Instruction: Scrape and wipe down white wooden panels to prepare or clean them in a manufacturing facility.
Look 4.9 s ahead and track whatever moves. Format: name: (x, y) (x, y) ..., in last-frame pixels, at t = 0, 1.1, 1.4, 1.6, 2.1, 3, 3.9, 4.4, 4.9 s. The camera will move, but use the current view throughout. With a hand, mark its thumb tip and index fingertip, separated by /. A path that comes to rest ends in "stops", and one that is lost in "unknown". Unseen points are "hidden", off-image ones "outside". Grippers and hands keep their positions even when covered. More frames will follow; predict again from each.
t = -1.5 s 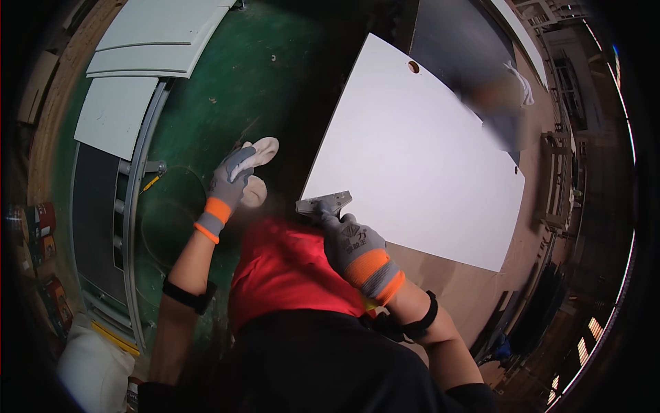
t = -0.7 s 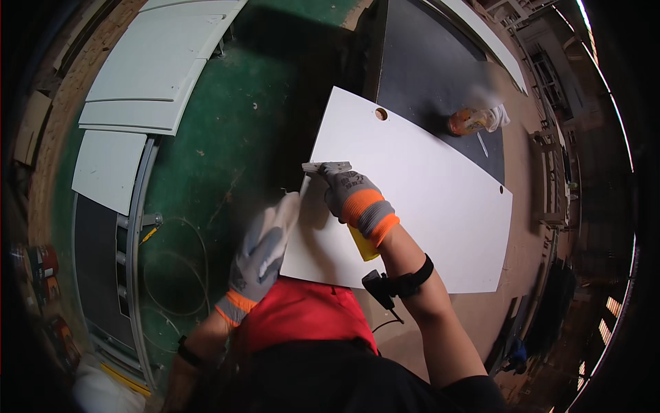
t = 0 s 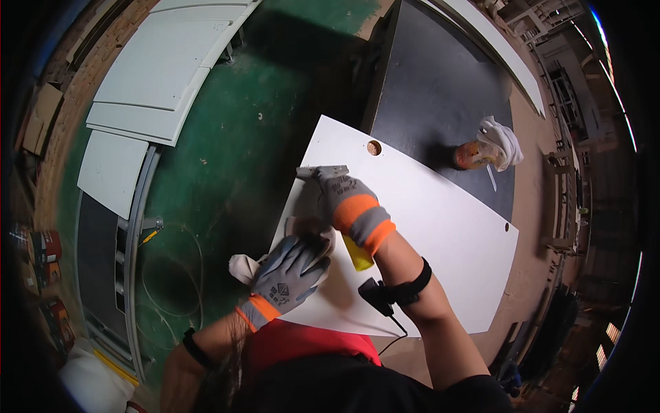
yellow-handled scraper: (338, 210) (447, 106) stops
beige rag: (273, 258) (425, 79) (432, 94) stops
white cloth: (500, 142) (500, 142) (486, 124) (518, 129) (500, 199) (510, 217) (356, 133) (427, 167) (267, 239)
plastic bottle with orange liquid: (474, 155) (474, 155) (474, 155) (474, 155) (484, 167) (482, 159) stops
left hand: (314, 280)/(325, 262) (436, 86)/(421, 65) (444, 138)/(449, 111) (456, 164)/(459, 125) (469, 168)/(491, 153) (471, 162)/(486, 140) (239, 241)/(235, 228) (250, 258)/(258, 267) (260, 269)/(265, 262)
right hand: (330, 203)/(319, 177) (471, 155)/(493, 130) (486, 139)/(499, 118) (509, 146)/(521, 136) (489, 206)/(503, 199) (508, 233)/(512, 222) (347, 151)/(367, 125) (415, 176)/(439, 165) (275, 261)/(266, 222)

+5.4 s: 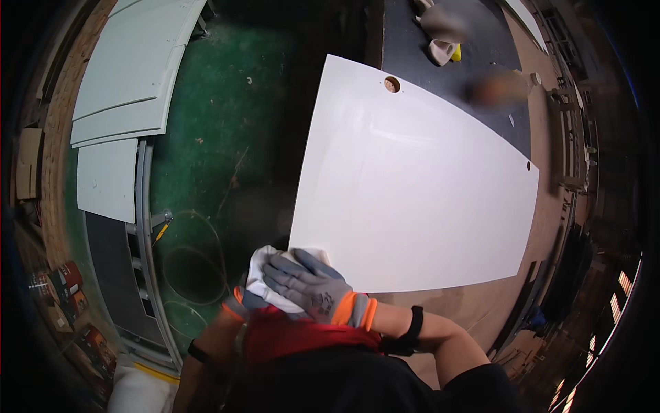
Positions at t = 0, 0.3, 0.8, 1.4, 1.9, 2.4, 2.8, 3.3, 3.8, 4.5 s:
white cloth: (274, 277) (260, 259) (444, 223) (320, 241) (462, 252) (491, 250) (529, 278) (517, 190) (512, 239) (508, 139)
left hand: (283, 274)/(291, 257) (242, 165)/(265, 169) (304, 104)/(295, 103) (285, 93)/(276, 94) (248, 73)/(237, 78) (240, 85)/(238, 88) (408, 99)/(415, 77) (495, 152)/(500, 134) (500, 156)/(502, 135) (500, 142)/(495, 123)
right hand: (293, 300)/(269, 280) (273, 288)/(254, 252) (428, 237)/(459, 226) (327, 267)/(334, 229) (445, 259)/(473, 250) (477, 262)/(499, 252) (530, 281)/(521, 277) (515, 206)/(524, 186) (509, 253)/(518, 234) (503, 149)/(507, 136)

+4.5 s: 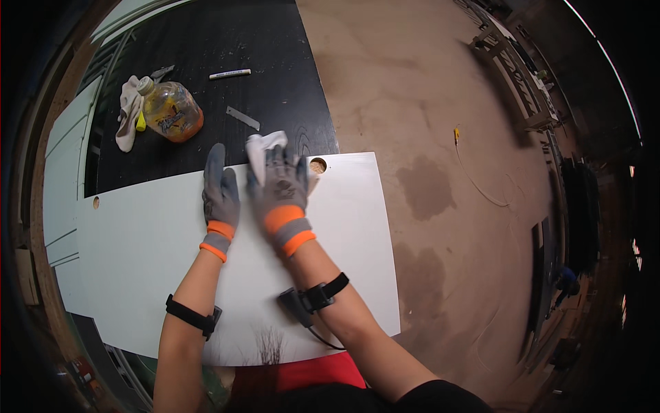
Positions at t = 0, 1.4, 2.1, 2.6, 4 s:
white cloth: (268, 153) (92, 207) (430, 291) (433, 380) (423, 238)
white panel with two round holes: (237, 263) (237, 263) (237, 263) (237, 263) (231, 186)
left hand: (233, 172)/(218, 152) (186, 348)/(181, 337) (185, 350)/(187, 336) (157, 348)/(155, 331) (87, 118)/(72, 139)
right hand: (255, 174)/(272, 147) (92, 227)/(92, 201) (421, 286)/(423, 294) (445, 383)/(452, 369) (386, 241)/(414, 219)

